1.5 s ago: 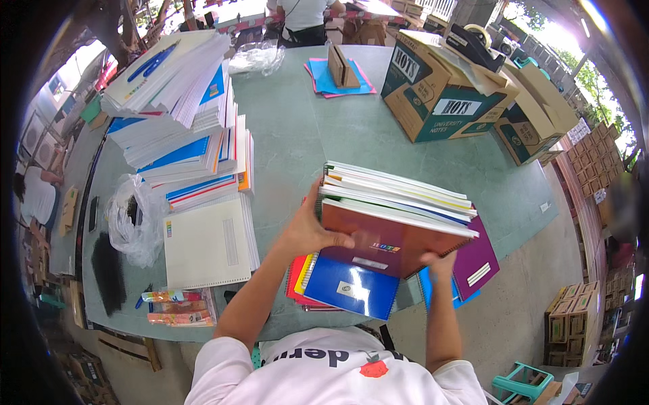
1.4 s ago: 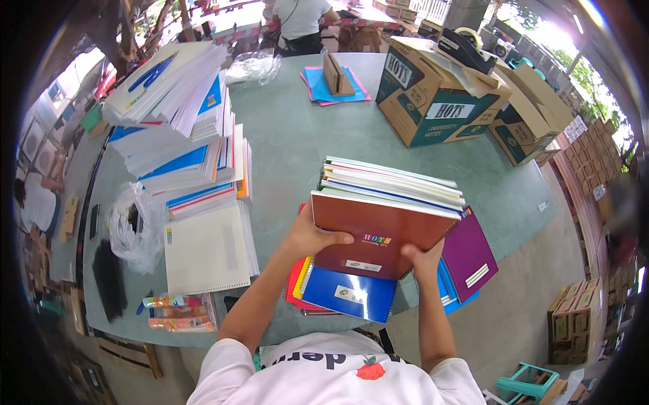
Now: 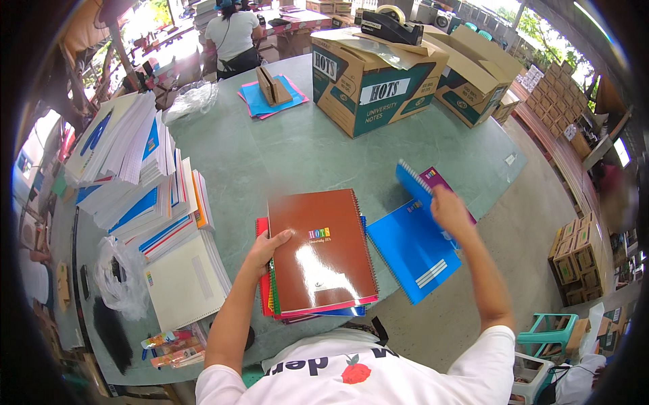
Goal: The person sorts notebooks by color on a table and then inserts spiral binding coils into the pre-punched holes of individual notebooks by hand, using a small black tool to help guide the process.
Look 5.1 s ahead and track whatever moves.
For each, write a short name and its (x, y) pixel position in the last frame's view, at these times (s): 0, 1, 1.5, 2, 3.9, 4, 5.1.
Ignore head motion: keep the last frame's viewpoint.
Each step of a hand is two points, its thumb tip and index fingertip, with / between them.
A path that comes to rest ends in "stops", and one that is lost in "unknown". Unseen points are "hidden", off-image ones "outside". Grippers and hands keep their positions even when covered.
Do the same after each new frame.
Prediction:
stack of spiral notebooks including a brown one: (318, 250) (321, 242) (314, 245) (315, 265) (312, 234) (312, 231) (291, 256)
light blue spiral notebook: (418, 189) (310, 256) (304, 261) (325, 305) (315, 259) (317, 256) hidden
purple spiral notebook: (441, 187) (431, 203) (414, 144) (354, 192) hidden hidden hidden
left hand: (286, 233)/(288, 230) (279, 266)/(274, 241) (273, 276)/(268, 247) (292, 330)/(260, 282) (236, 285)/(235, 231) (232, 287)/(234, 231) (254, 295)/(237, 259)
right hand: (435, 204)/(433, 199) (419, 227)/(431, 211) (454, 159)/(452, 151) (383, 228)/(381, 204) (376, 255)/(375, 198) (386, 250)/(377, 195) (326, 286)/(366, 224)

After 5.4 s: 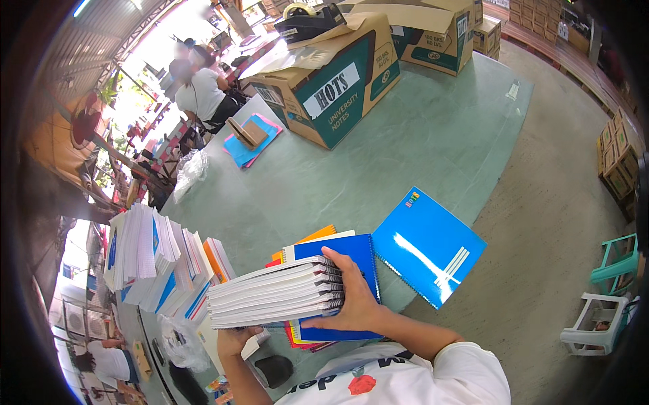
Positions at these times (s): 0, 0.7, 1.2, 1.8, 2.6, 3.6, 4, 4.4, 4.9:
stack of spiral notebooks including a brown one: (274, 295) (272, 292) (275, 280) (291, 272) (296, 269) (296, 181) (296, 178) (293, 188) (311, 253)
light blue spiral notebook: hidden hidden (257, 346) (296, 301) (315, 295) hidden hidden (310, 183) (326, 283)
left hand: (261, 332)/(245, 307) (303, 328)/(314, 303) (194, 355)/(180, 339) (287, 314)/(288, 297) (266, 336)/(241, 282) (295, 279)/(247, 255) (293, 262)/(253, 242) (295, 264)/(262, 243) (306, 313)/(281, 285)
right hand: (304, 323)/(323, 255) (352, 300)/(315, 243) (319, 302)/(318, 240) (329, 327)/(330, 249) (348, 272)/(361, 219) (329, 207)/(322, 211) (329, 199)/(325, 207) (338, 203)/(336, 206) (334, 268)/(349, 206)

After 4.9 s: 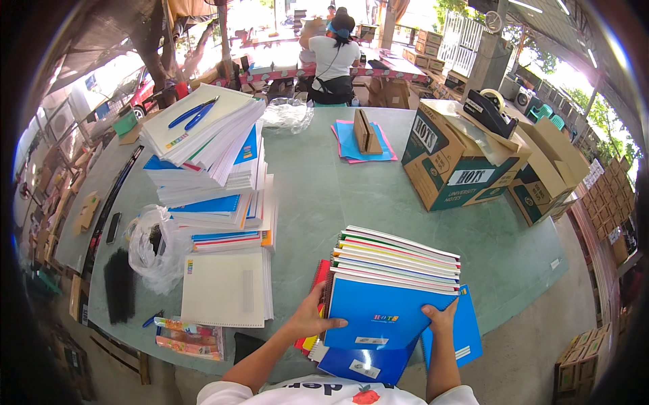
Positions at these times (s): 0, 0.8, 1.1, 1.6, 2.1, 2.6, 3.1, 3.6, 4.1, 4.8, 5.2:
stack of spiral notebooks including a brown one: (393, 283) (397, 283) (401, 251) (396, 229) (398, 237) (384, 225) (403, 236) (401, 236) (390, 235) (381, 218) (378, 202)
light blue spiral notebook: (387, 314) (390, 306) (405, 250) (399, 229) (409, 242) (418, 237) (427, 202) (419, 210) (388, 228) (382, 216) (374, 223)
green spiral notebook: hidden hidden hidden hidden (362, 217) (336, 187) (303, 168) (284, 220) (362, 305) stops
left hand: (344, 327)/(331, 287) (360, 310)/(346, 263) (382, 236)/(368, 242) (376, 225)/(356, 215) (361, 225)/(355, 220) (326, 180)/(325, 160) (204, 210)/(194, 181) (186, 252)/(179, 217) (328, 296)/(324, 283) (365, 205)/(350, 207) (355, 219)/(331, 172)
right hand: (420, 309)/(442, 270) (407, 325)/(438, 295) (433, 240)/(426, 245) (418, 227)/(423, 229) (428, 231)/(428, 233) (437, 225)/(439, 216) (391, 181)/(388, 178) (375, 213)/(373, 210) (434, 224)/(435, 227) (405, 201)/(403, 207) (398, 225)/(410, 205)

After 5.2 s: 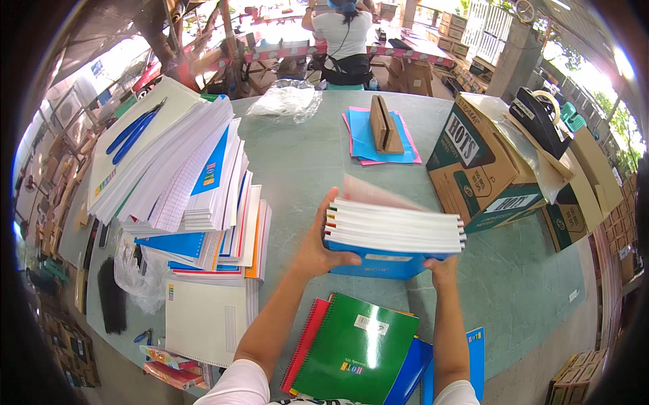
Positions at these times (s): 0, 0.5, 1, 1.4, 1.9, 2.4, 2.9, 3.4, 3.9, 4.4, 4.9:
stack of spiral notebooks including a brown one: (393, 235) (387, 239) (372, 217) (370, 189) (364, 169) (371, 192) stops
stack of spiral notebooks including dark blue, red and yellow ones: (401, 370) (401, 370) (401, 370) (401, 370) (401, 370) (401, 370) (401, 370) (401, 370) (340, 392) (360, 359) (368, 353)
light blue spiral notebook: (385, 263) (383, 260) (372, 215) (370, 186) (364, 165) (369, 182) stops
green spiral notebook: (355, 351) (355, 351) (355, 351) (355, 351) (355, 351) (355, 351) (355, 351) (355, 351) (355, 351) (351, 305) (373, 311)
light blue spiral notebook: (472, 362) (472, 362) (472, 362) (472, 362) (472, 362) (457, 378) (460, 389) (374, 398) (407, 394) (357, 381) (361, 399)
left hand: (360, 269)/(333, 194) (356, 262)/(332, 212) (348, 256)/(337, 234) (351, 203)/(344, 213) (344, 176)/(335, 189) (367, 328)/(365, 301) (348, 345)/(345, 318) (371, 361)/(366, 323) (370, 352)/(365, 311) (329, 328)/(323, 323) (347, 365)/(333, 327)
right hand: (416, 266)/(434, 233) (405, 260)/(433, 226) (393, 238)/(395, 232) (395, 199)/(398, 208) (393, 177)/(395, 183) (481, 353)/(492, 351) (477, 377)/(481, 371) (414, 390)/(430, 373) (448, 353)/(411, 361) (410, 346)/(397, 340) (417, 348)/(421, 323)

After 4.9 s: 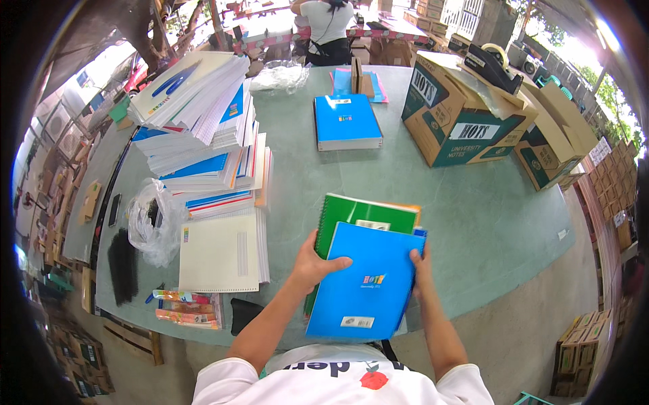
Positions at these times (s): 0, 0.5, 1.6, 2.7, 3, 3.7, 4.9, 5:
stack of spiral notebooks including dark blue, red and yellow ones: (367, 258) (382, 229) (369, 225) (346, 107) (344, 86) (342, 110) stops
light blue spiral notebook: (365, 281) (377, 255) (375, 246) (344, 98) (343, 79) (342, 102) stops
left hand: (349, 261)/(333, 238) (352, 263)/(318, 195) (334, 266)/(308, 220) (317, 115)/(311, 117) (309, 94)/(309, 95) (303, 112)/(304, 121) (348, 269)/(340, 249) (349, 270)/(342, 249)
right hand: (411, 252)/(413, 239) (419, 260)/(434, 226) (394, 251)/(415, 200) (402, 108)/(393, 117) (390, 96)/(390, 108) (376, 113)/(378, 118) (385, 230)/(402, 214) (386, 230)/(402, 214)

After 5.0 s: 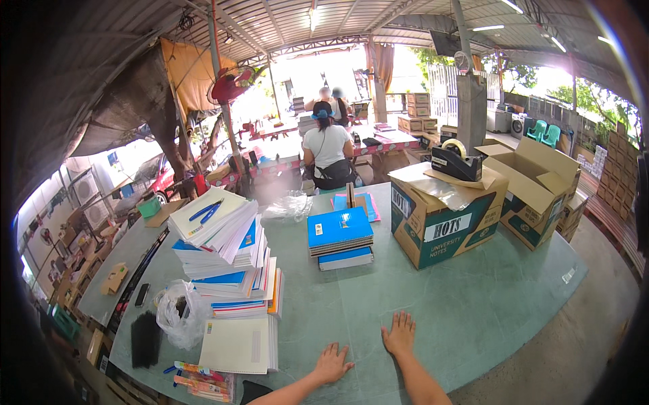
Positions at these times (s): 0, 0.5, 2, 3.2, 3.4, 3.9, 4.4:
left hand: (350, 365)/(343, 349) (351, 368)/(343, 351) (352, 368)/(343, 351) (179, 350)/(178, 342) (173, 366)/(172, 360) (185, 387)/(184, 385) (188, 387)/(186, 382)
right hand: (381, 330)/(396, 315) (382, 332)/(396, 317) (382, 332)/(396, 317) (372, 357)/(390, 344) (338, 367)/(354, 356) unknown

